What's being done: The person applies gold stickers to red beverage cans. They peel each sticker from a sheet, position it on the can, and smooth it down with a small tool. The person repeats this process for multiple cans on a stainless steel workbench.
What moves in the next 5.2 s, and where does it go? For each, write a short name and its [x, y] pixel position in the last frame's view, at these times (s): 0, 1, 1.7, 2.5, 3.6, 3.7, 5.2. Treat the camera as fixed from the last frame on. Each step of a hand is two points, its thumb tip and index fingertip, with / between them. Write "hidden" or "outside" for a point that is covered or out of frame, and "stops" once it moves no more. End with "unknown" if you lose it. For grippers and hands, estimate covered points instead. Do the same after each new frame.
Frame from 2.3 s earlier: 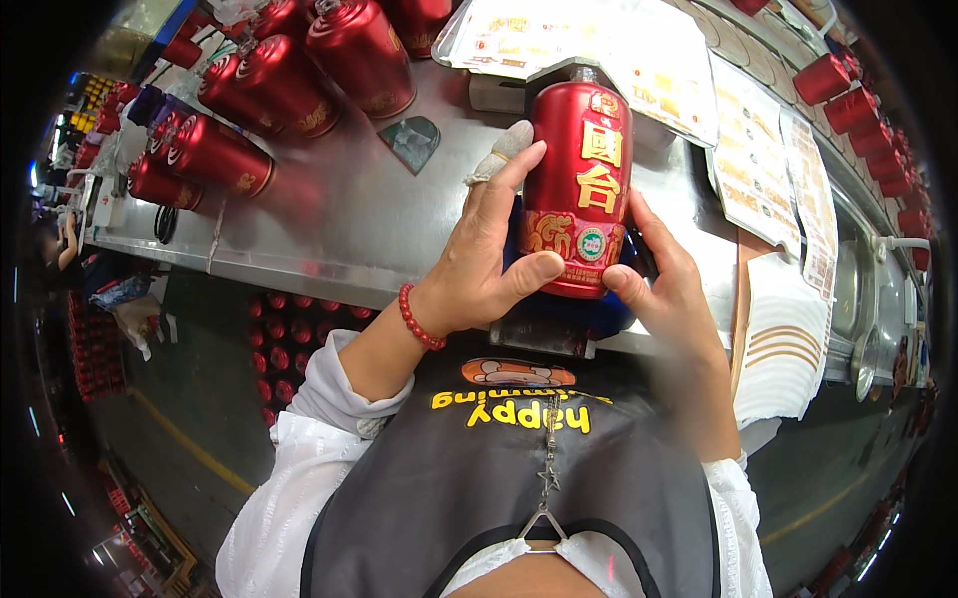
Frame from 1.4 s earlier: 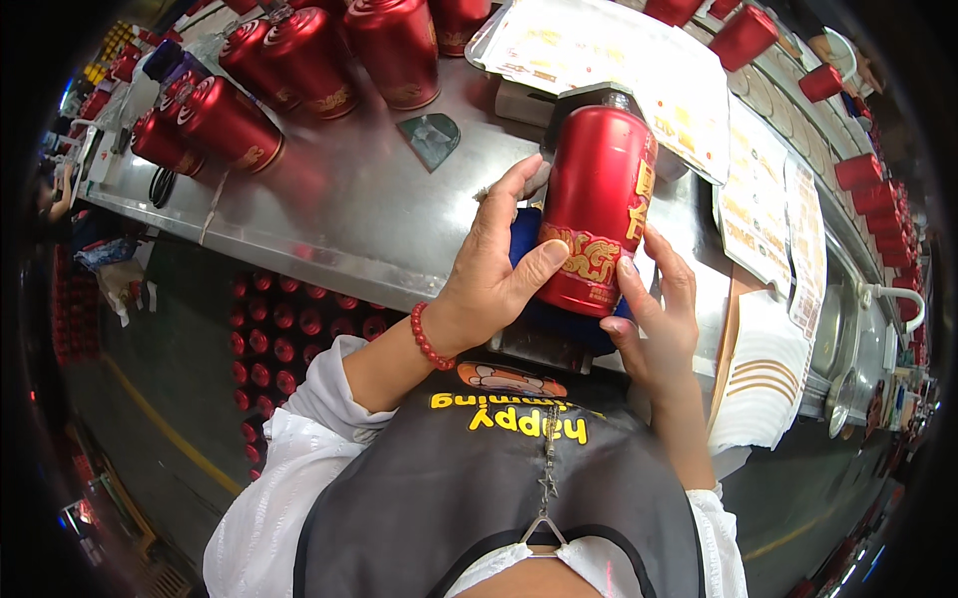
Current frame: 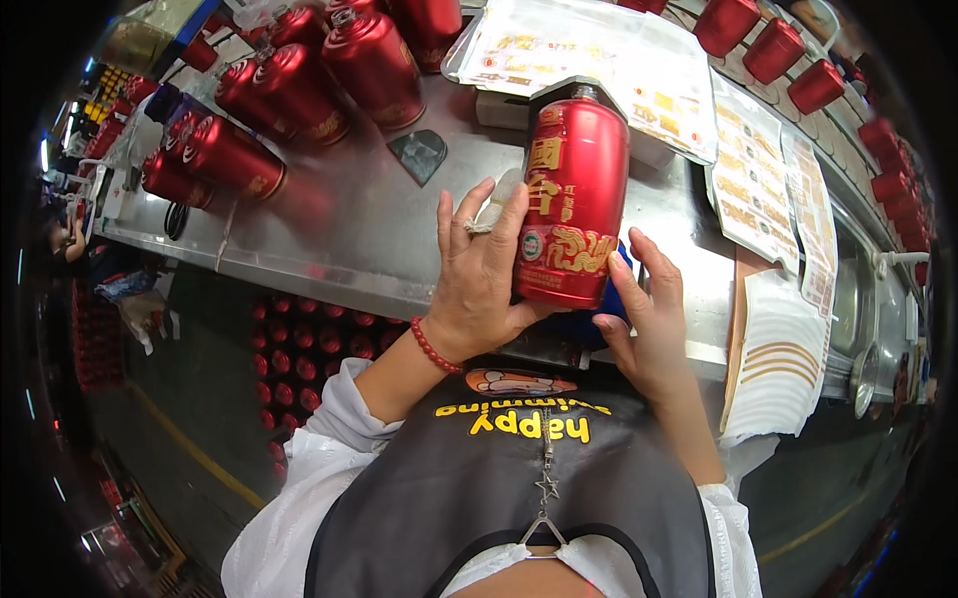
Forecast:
dark green scraper: hidden [613, 267] [647, 277] [641, 287] [631, 287] [633, 289] [597, 247]
left hand: [571, 306]/[519, 186] [566, 305]/[531, 188] [569, 307]/[581, 220] [571, 230]/[611, 233] [568, 305]/[589, 256] [568, 307]/[590, 260] [558, 299]/[520, 188]
right hand: [593, 315]/[608, 254] [614, 232]/[625, 223] [650, 251]/[648, 228] [644, 264]/[640, 244] [629, 265]/[623, 249] [630, 266]/[624, 251] [613, 265]/[617, 246]

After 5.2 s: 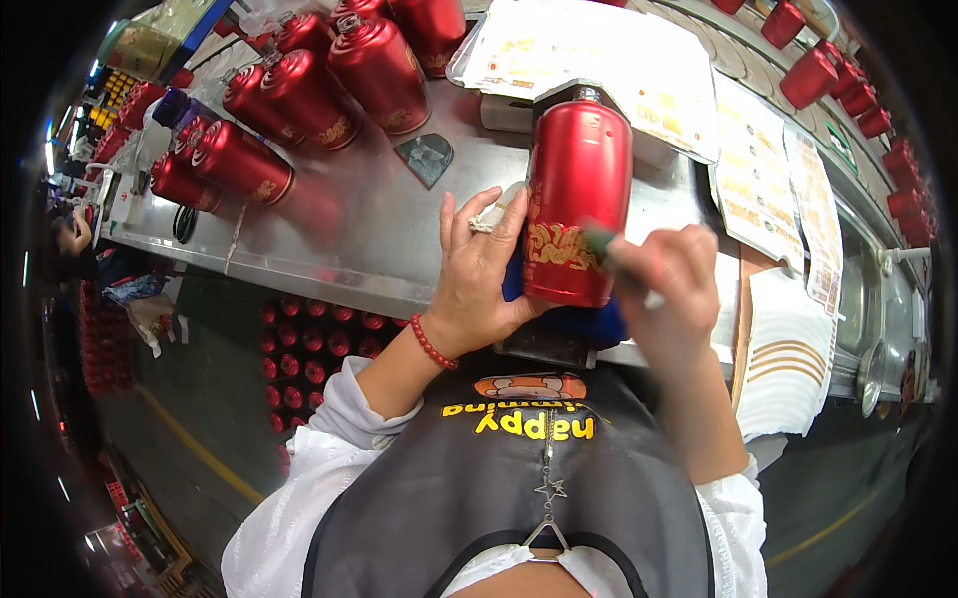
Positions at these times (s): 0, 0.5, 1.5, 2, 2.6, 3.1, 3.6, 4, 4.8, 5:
red bottle with gold decoration: [578, 200] [580, 203] [585, 200] [582, 192] [563, 195] [556, 192] [577, 198] [577, 207] [571, 198] [573, 197]
dark green scraper: [602, 245] [622, 217] [647, 275] [577, 255] hidden hidden hidden hidden hidden hidden
thin gold strip sticker: hidden hidden hidden hidden [795, 344] [797, 343] [641, 330] [590, 306] [589, 293] [589, 293]
left hand: [564, 298]/[525, 188] [570, 299]/[531, 182] [582, 302]/[535, 169] [591, 291]/[541, 174] [550, 296]/[502, 187] [541, 284]/[492, 183] [566, 299]/[519, 186] [556, 294]/[546, 287] [563, 282]/[527, 253] [556, 278]/[526, 246]
right hand: [618, 263]/[622, 243] [636, 236]/[636, 204] [655, 249]/[656, 240] [579, 225]/[586, 203] [788, 381]/[783, 358] [771, 376]/[774, 374] [672, 343]/[675, 340] [604, 309]/[614, 306] [597, 294]/[619, 295] [597, 289]/[618, 292]

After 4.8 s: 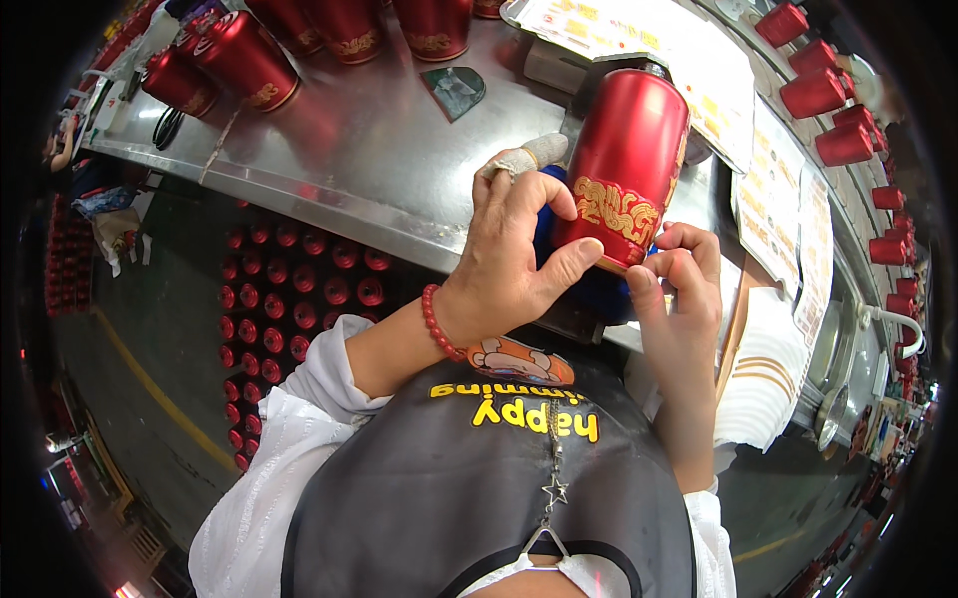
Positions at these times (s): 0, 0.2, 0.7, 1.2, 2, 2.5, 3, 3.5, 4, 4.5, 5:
thin gold strip sticker: [618, 268] [616, 267] [618, 268] [620, 269] [625, 270] [619, 268] [620, 267] [620, 272] [635, 283] [632, 279] [630, 277]
left hand: [597, 249]/[565, 210] [588, 243]/[562, 203] [597, 237]/[567, 197] [596, 249]/[561, 187] [610, 254]/[569, 180] [596, 245]/[562, 177] [595, 241]/[563, 181] [552, 280]/[573, 285] [581, 278]/[604, 284] [546, 279]/[566, 295] [563, 278]/[582, 291]
right hand: [625, 270]/[645, 276] [625, 265]/[645, 273] [636, 269]/[653, 281] [631, 267]/[650, 277] [637, 269]/[652, 278] [632, 268]/[648, 277] [636, 270]/[648, 282] [644, 287]/[656, 295] [663, 307]/[676, 319] [666, 300]/[679, 312] [661, 300]/[671, 308]

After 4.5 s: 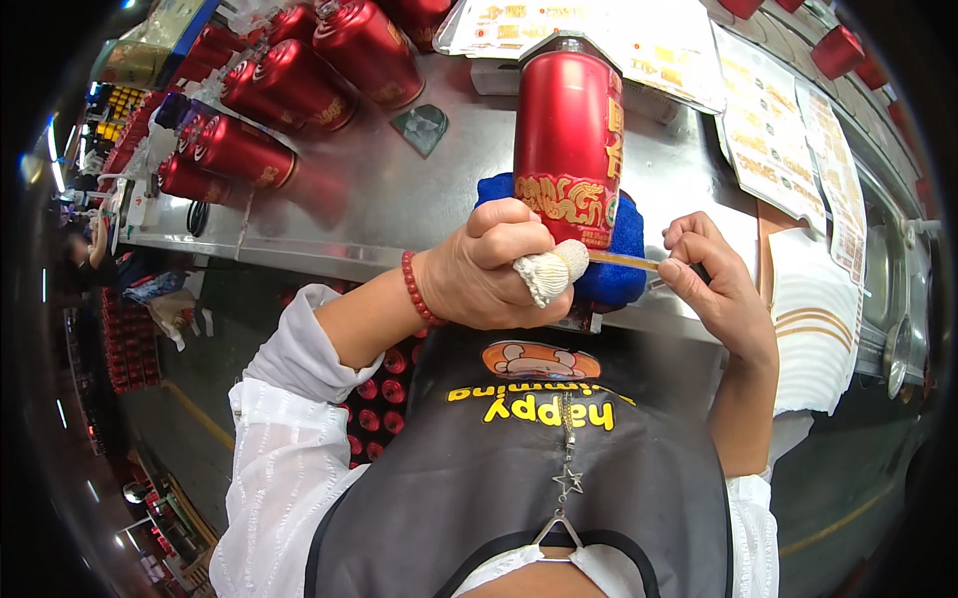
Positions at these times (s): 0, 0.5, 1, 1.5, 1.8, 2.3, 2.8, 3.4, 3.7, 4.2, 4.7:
thin gold strip sticker: [617, 259] [613, 258] [621, 259] [615, 256] [613, 256] [612, 255] [609, 255] [605, 253] [590, 252] [584, 250] [572, 252]
left hand: [534, 280]/[550, 291] [547, 274]/[563, 283] [555, 277]/[572, 287] [549, 273]/[564, 285] [543, 274]/[564, 288] [548, 277]/[571, 289] [548, 278]/[568, 288] [547, 273]/[566, 281] [532, 269]/[554, 284] [585, 246]/[596, 173] [543, 244]/[503, 154]
right hand: [659, 271]/[682, 280] [654, 272]/[672, 278] [652, 269]/[670, 273] [646, 267]/[667, 274] [645, 261]/[666, 270] [634, 259]/[651, 262] [625, 255]/[648, 261] [619, 253]/[642, 257] [610, 248]/[631, 248] [608, 243]/[629, 243] [611, 275]/[616, 237]

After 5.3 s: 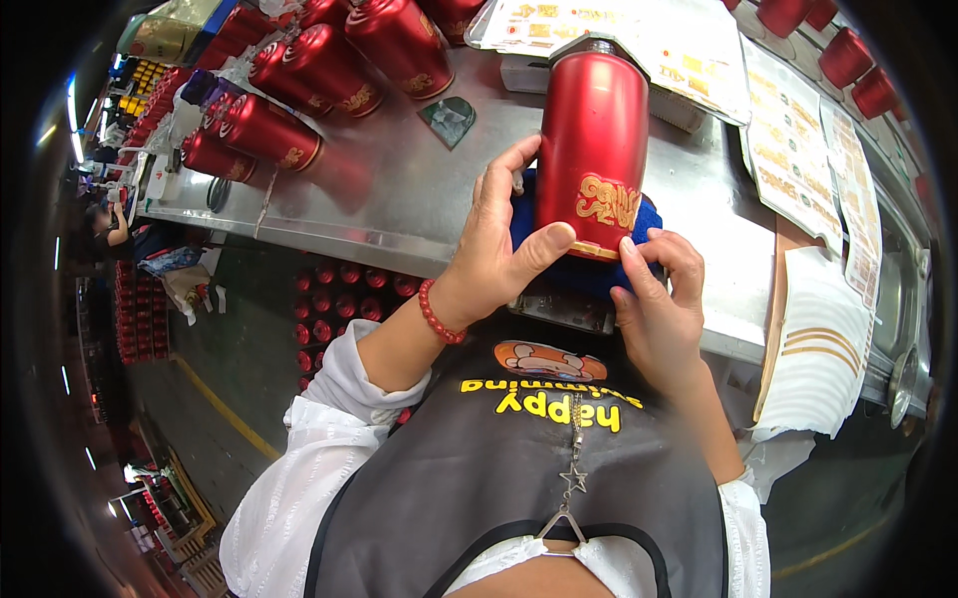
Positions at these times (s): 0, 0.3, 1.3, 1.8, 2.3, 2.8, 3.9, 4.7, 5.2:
red bottle with gold decoration: [593, 154] [593, 155] [592, 154] [593, 154] [590, 155] [592, 152] [591, 151] [572, 156] [570, 157]
dark green scraper: hidden hidden hidden hidden hidden [694, 271] [619, 267] hidden hidden
thin gold strip sticker: [594, 251] [599, 253] [603, 255] [595, 250] [595, 250] [596, 249] [557, 245] [547, 254] [544, 262]
left hand: [581, 238]/[533, 141] [589, 248]/[536, 141] [595, 250]/[540, 135] [572, 231]/[530, 142] [568, 273]/[606, 261] [532, 266]/[557, 245] [571, 247]/[559, 161] [529, 251]/[503, 167] [527, 259]/[496, 171]
right hand: [621, 289]/[621, 246] [621, 289]/[620, 246] [620, 291]/[620, 245] [620, 290]/[619, 244] [619, 290]/[632, 237] [696, 265]/[707, 215] [624, 249]/[629, 226] [868, 301]/[868, 293] [886, 287]/[889, 292]

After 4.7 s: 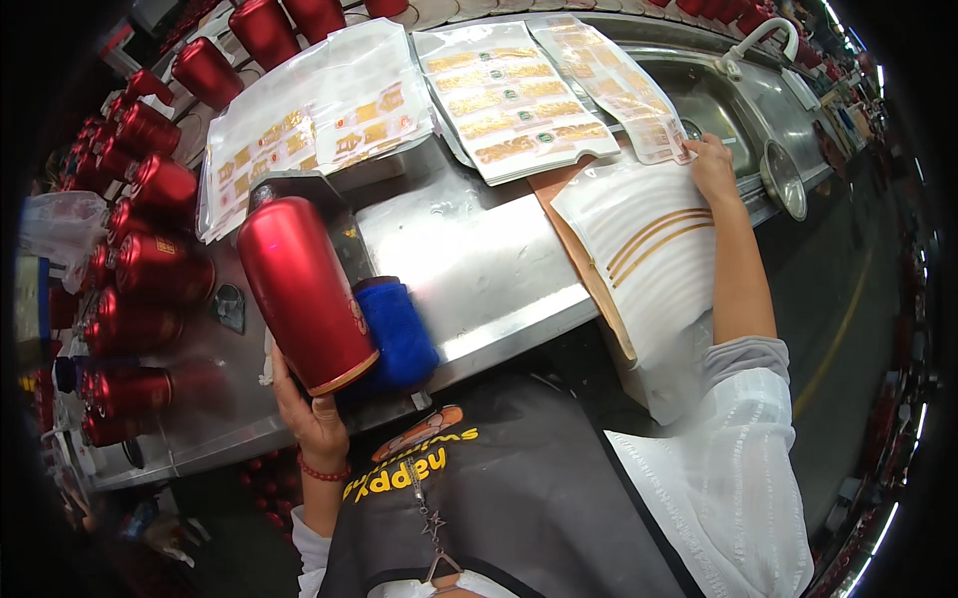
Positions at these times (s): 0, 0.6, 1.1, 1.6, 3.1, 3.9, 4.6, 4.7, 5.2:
dark green scraper: hidden hidden hidden hidden hidden hidden [329, 231] [308, 234] [381, 262]
thin gold strip sticker: [346, 377] [349, 383] [370, 375] [367, 365] [364, 377] stops
gold square text sticker: hidden [701, 144] [616, 158] [331, 253] [308, 275] [311, 269] [309, 265] [309, 264] [318, 263]
left hand: [322, 393]/[273, 335] [326, 399]/[272, 340] [367, 372]/[282, 322] [369, 368]/[286, 307] [300, 275]/[260, 230] [301, 275]/[260, 230] [306, 287]/[259, 232] [297, 287]/[262, 229] [296, 275]/[267, 226]
right hand: [692, 150]/[688, 143] [702, 123]/[709, 124] [586, 63]/[592, 63] [339, 222]/[339, 196] [337, 304]/[303, 252] [348, 301]/[305, 255] [333, 240]/[293, 205] [302, 226]/[280, 202] [357, 245]/[368, 231]

